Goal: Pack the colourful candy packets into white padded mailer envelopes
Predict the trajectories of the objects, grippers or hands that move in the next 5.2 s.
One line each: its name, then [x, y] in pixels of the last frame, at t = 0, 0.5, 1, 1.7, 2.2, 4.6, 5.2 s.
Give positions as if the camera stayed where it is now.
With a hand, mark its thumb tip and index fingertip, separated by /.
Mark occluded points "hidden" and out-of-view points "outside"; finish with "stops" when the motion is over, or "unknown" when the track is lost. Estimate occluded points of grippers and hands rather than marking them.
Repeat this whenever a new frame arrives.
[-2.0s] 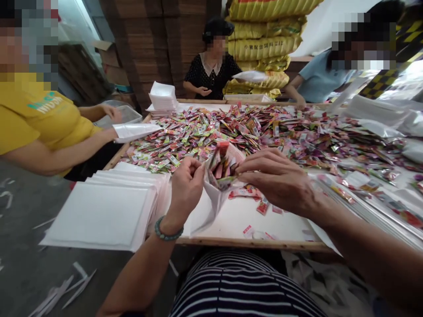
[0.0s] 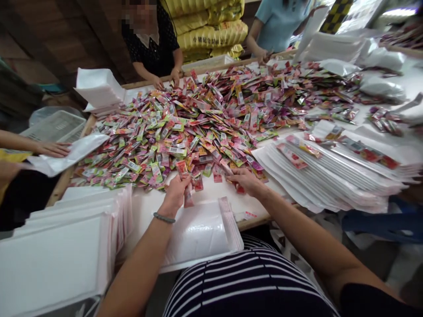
bunch of red and pink candy packets: [187, 187] [209, 187] [205, 182] [206, 183] [189, 185] [202, 189] [220, 185]
left hand: [195, 175]/[192, 178] [207, 170]/[204, 176] [187, 168]/[200, 171] [209, 181]/[206, 179] [201, 176]/[193, 176] [210, 183]/[208, 180] [208, 163]/[229, 168]
right hand: [225, 179]/[228, 181] [216, 183]/[217, 186] [207, 190]/[209, 189] [206, 186]/[203, 188] [219, 176]/[217, 178] [237, 169]/[236, 166] [215, 178]/[211, 168]

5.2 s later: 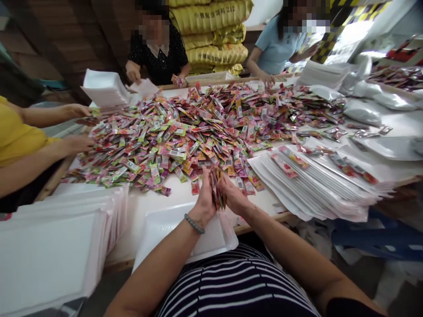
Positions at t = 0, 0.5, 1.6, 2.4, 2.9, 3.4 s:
white padded mailer envelope: [182, 233] [185, 235] [185, 216] [183, 205] [182, 194] [201, 173]
bunch of red and pink candy packets: [217, 188] [237, 195] hidden hidden [183, 186] [202, 159]
left hand: [207, 166]/[227, 173] [220, 229]/[222, 219] [207, 231]/[211, 202] unknown
right hand: [214, 180]/[209, 171] [233, 204]/[230, 192] [217, 212]/[214, 210] [190, 202]/[179, 194] [199, 217]/[204, 163] [214, 195]/[208, 182]

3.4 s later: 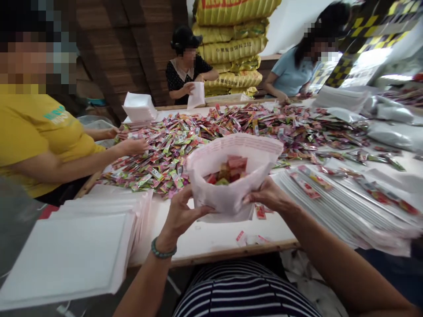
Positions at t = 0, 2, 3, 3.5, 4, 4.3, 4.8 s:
white padded mailer envelope: [230, 183] [255, 231] [270, 235] [247, 224] [251, 227] [254, 223] [257, 230]
left hand: [216, 213]/[210, 192] [240, 196]/[237, 196] [253, 194]/[252, 189] [234, 187]/[231, 187] [232, 199]/[228, 193] [228, 198]/[228, 199] [218, 211]/[232, 202]
right hand: [240, 205]/[233, 193] [269, 194]/[260, 201] [256, 180]/[252, 181] unknown

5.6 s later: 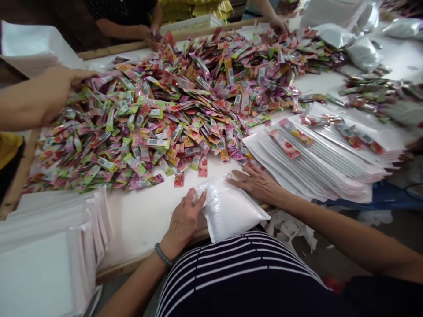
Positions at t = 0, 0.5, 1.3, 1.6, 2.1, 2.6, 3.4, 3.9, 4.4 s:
white padded mailer envelope: [230, 208] [225, 212] [230, 216] [253, 187] hidden hidden hidden hidden hidden
bunch of colourful candy packets: hidden hidden hidden hidden hidden hidden [197, 216] [213, 219] [203, 213]
left hand: [191, 208]/[205, 193] [192, 206]/[204, 191] [214, 200]/[204, 192] [204, 195]/[194, 180] unknown
right hand: [242, 185]/[228, 181] [226, 209]/[222, 184] [222, 196]/[220, 182] [246, 178]/[246, 171] [315, 62]/[302, 75] [200, 160]/[203, 155] [198, 179]/[202, 172] [214, 184]/[220, 189] [204, 193]/[209, 192]

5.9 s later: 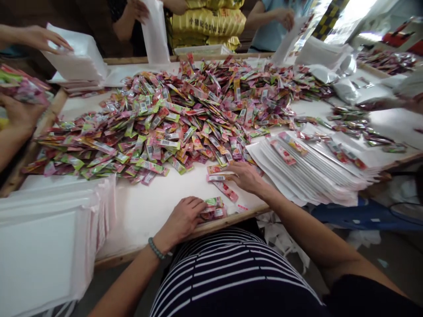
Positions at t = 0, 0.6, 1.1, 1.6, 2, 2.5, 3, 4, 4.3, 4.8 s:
white padded mailer envelope: [36, 262] [36, 262] [36, 262] [36, 262] [36, 262] [36, 262] [36, 262] outside [144, 200] [167, 186]
bunch of colourful candy packets: [213, 209] [213, 209] [213, 209] [217, 194] [214, 192] [207, 199] [212, 197] [196, 201] [223, 177] [204, 191]
left hand: [202, 219]/[209, 209] [202, 219]/[209, 210] [201, 217]/[209, 208] [209, 204]/[216, 200] [210, 198]/[216, 171] [200, 206]/[201, 181] [215, 214]/[210, 181] [38, 278]/[50, 256] [173, 204]/[175, 200] [189, 185]/[190, 177]
right hand: [227, 177]/[222, 174] [222, 178]/[224, 180] [226, 152]/[224, 154] [226, 180]/[221, 177] [212, 208]/[209, 178] [210, 202]/[207, 179] [215, 190]/[214, 177] [207, 203]/[192, 192] [216, 182]/[216, 182] [212, 191]/[200, 182]

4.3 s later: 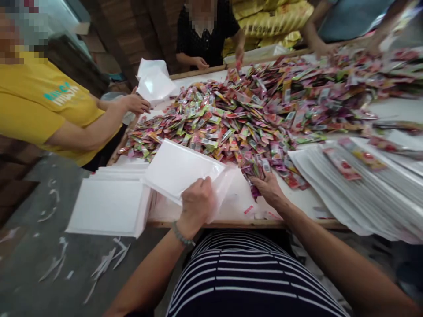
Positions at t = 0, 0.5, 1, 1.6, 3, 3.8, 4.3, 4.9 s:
white padded mailer envelope: [186, 174] [203, 171] [193, 182] [197, 172] [200, 217] [206, 209] stops
bunch of colourful candy packets: [256, 174] [234, 184] [226, 179] [204, 165] hidden hidden hidden hidden
bunch of pink and purple candy packets: hidden hidden hidden hidden hidden [241, 171] [231, 165] [242, 171]
left hand: [205, 186]/[208, 185] [221, 176]/[223, 169] [226, 179]/[231, 171] [187, 153]/[185, 144] [213, 198]/[223, 203] [239, 165]/[232, 164] [239, 167]/[234, 164] [247, 173]/[242, 173]
right hand: [248, 177]/[247, 178] [242, 186]/[232, 176] [227, 194]/[223, 192] [219, 169]/[206, 181] [261, 169]/[263, 164] [269, 187]/[266, 186] [261, 161]/[253, 161] [243, 164]/[243, 170]

